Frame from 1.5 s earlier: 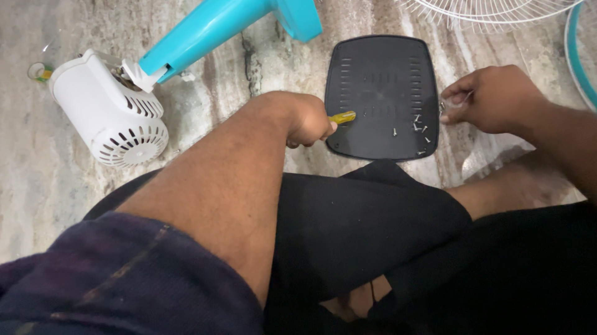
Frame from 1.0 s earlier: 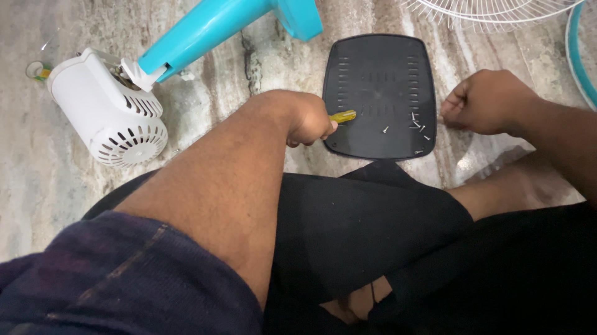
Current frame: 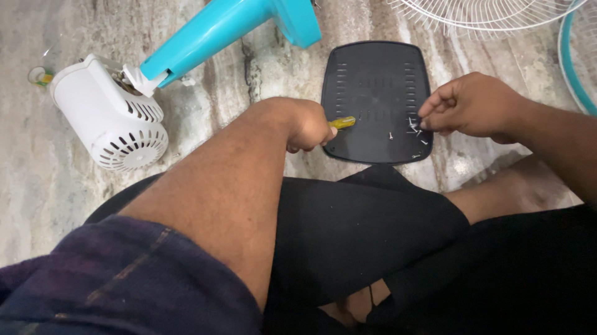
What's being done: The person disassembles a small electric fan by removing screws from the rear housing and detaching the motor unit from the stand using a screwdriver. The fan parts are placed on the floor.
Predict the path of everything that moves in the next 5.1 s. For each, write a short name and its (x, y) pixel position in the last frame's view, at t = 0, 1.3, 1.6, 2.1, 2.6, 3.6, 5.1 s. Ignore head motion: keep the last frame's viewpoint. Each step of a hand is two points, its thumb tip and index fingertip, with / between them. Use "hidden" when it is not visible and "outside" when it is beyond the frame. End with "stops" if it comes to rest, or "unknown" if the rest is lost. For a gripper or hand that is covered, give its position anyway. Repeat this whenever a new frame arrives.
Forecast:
yellow-handled screwdriver: (341, 123) (446, 98) (445, 103) (395, 119) (408, 122) (495, 105) (452, 65)
black plastic base cover plate: (377, 102) (388, 94) (356, 95) (341, 104) (370, 101) (497, 87) (520, 85)
teal fan stand with white motor: (194, 44) (194, 44) (194, 44) (194, 44) (211, 21) (221, 13) (269, 76)
left hand: (333, 134)/(314, 151) (313, 140)/(324, 113) (269, 137)/(294, 109) (267, 52)/(254, 52) (202, 76)/(156, 39) (208, 68)/(173, 8) (212, 43)/(184, 28)
right hand: (429, 125)/(428, 121) (452, 115)/(455, 127) (442, 115)/(451, 132) (418, 127)/(399, 108) (434, 125)/(431, 122) (500, 147)/(517, 123) (427, 93)/(453, 96)

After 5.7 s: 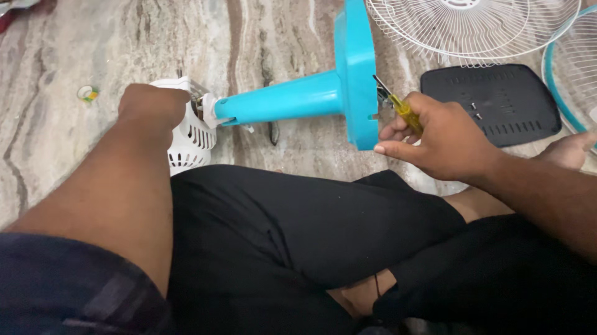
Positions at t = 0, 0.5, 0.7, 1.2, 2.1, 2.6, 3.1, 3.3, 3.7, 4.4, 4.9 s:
yellow-handled screwdriver: (403, 109) (394, 111) (413, 90) (454, 65) (417, 96) (410, 101) (416, 85) (406, 78) (385, 66) (389, 66) (389, 60)
teal fan stand with white motor: (278, 100) (281, 104) (294, 95) (325, 76) (271, 57) (274, 66) (319, 70) (325, 71) (353, 75) (362, 72) (354, 56)
left hand: (184, 95)/(166, 105) (215, 121)/(201, 124) (239, 122)/(223, 121) (272, 134)/(263, 104) (277, 86)/(245, 70) (290, 100)/(262, 95) (334, 97)/(291, 91) (342, 98)/(300, 92) (351, 115)/(317, 104) (355, 114)/(321, 96) (351, 105)/(319, 94)
right hand: (379, 151)/(399, 129) (378, 147)/(397, 130) (398, 121)/(416, 111) (424, 92)/(445, 84) (409, 119)/(426, 107) (422, 115)/(427, 93) (410, 91)/(412, 78) (419, 73)/(418, 73) (405, 45)/(394, 56) (417, 55)/(404, 68) (400, 46)/(404, 53)

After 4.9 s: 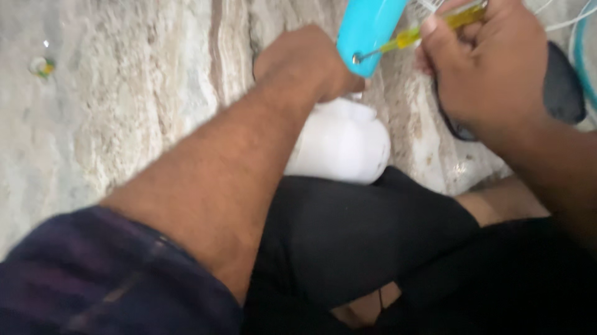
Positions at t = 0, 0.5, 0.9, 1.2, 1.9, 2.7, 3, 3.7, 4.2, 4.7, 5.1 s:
yellow-handled screwdriver: (415, 34) (399, 43) (406, 62) (391, 49) (384, 52) (416, 44) (385, 14) (396, 6) (423, 8) (429, 50) (436, 22)
teal fan stand with white motor: (369, 28) outside outside outside outside outside outside outside outside (397, 29) (388, 31)
left hand: (363, 86)/(325, 71) (360, 86)/(329, 79) (364, 79)/(330, 70) (365, 77)/(331, 69) (367, 74)/(332, 70) (370, 77)/(331, 70) (360, 78)/(328, 72) (360, 77)/(326, 73) (368, 78)/(332, 66) (375, 95)/(341, 67) (372, 89)/(345, 59)
right hand: (432, 18)/(433, 26) (413, 38)/(431, 45) (417, 51)/(406, 78) (399, 40)/(404, 68) (387, 55)/(399, 56) (392, 51)/(430, 15) (383, 0)/outside outside outside (469, 30)/(477, 17) (486, 20)/(481, 27)

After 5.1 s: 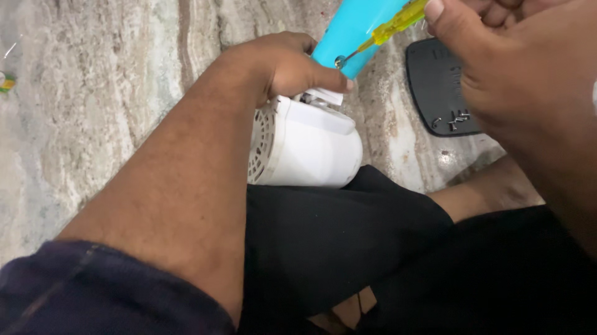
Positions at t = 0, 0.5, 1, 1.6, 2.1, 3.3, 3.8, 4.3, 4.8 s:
yellow-handled screwdriver: (396, 24) (374, 33) (376, 35) (366, 37) (495, 102) hidden hidden hidden (377, 120)
teal fan stand with white motor: (354, 33) (337, 26) (338, 20) (331, 25) (315, 50) (321, 56) (324, 67) (324, 70) (309, 72)
left hand: (343, 91)/(317, 61) (334, 83)/(311, 80) (332, 83)/(304, 85) (315, 102)/(293, 83) (277, 116)/(271, 89) (231, 118)/(254, 83) (239, 120)/(254, 99) (251, 118)/(254, 104) (379, 150)/(367, 104)
right hand: (441, 21)/(438, 27) (411, 30)/(408, 15) (403, 24)/outside (404, 48)/(411, 42) (465, 36)/(475, 46) (433, 47)/(453, 35) (432, 61)/(444, 55) (424, 86)/(451, 71) (386, 119)/(397, 46)

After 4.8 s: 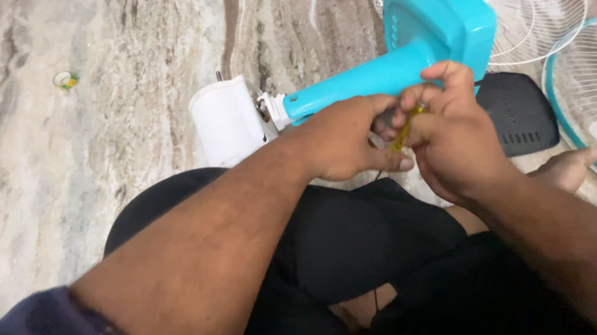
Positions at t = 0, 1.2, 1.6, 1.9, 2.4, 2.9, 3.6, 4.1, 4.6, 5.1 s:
yellow-handled screwdriver: (403, 135) (253, 37) (261, 36) (276, 38) (277, 34) hidden hidden hidden (285, 39) (286, 37)
teal fan stand with white motor: (345, 87) (336, 90) (336, 89) (340, 90) (339, 90) (337, 91) (338, 91) (337, 90) stops
left hand: (404, 161)/(394, 120) (260, 50)/(255, 20) (267, 50)/(264, 18) (280, 55)/(282, 26) (278, 32)/(274, 33) (278, 29)/outside (291, 46)/(268, 38) (293, 48)/(278, 27) (295, 42)/(281, 29) (316, 31)/(277, 31)
right hand: (411, 135)/(426, 71) (387, 139)/(351, 63) (389, 137)/(353, 62) (393, 138)/(356, 63) (390, 140)/(355, 66) (387, 143)/(353, 68) (386, 141)/(354, 67) (386, 141)/(353, 67) (385, 142)/(352, 66) (380, 142)/(349, 68)

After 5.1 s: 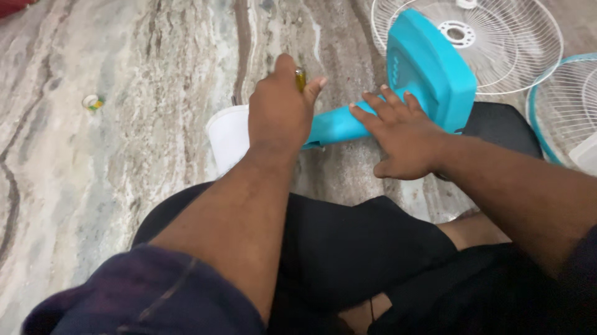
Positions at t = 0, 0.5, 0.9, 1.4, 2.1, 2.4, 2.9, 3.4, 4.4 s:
yellow-handled screwdriver: (300, 82) (366, 119) (543, 53) (478, 100) (472, 110) (474, 109) (478, 110) (497, 105) (595, 97)
teal fan stand with white motor: (339, 125) (384, 108) (356, 122) (357, 115) (350, 112) (352, 112) (354, 111) (360, 89) (419, 96)
left hand: (326, 78)/(293, 77) (375, 89)/(352, 124) (293, 125)/(304, 135) (289, 118)/(303, 134) (280, 115)/(298, 143) (282, 115)/(300, 144) (285, 113)/(304, 135) (292, 86)/(309, 89) (365, 101)/(373, 118)
right hand: (381, 172)/(353, 107) (383, 142)/(379, 133) (529, 86)/(522, 100) (448, 128)/(477, 130) (441, 131)/(467, 133) (443, 132)/(471, 134) (447, 132)/(474, 135) (466, 125)/(485, 127) (520, 118)/(536, 118)

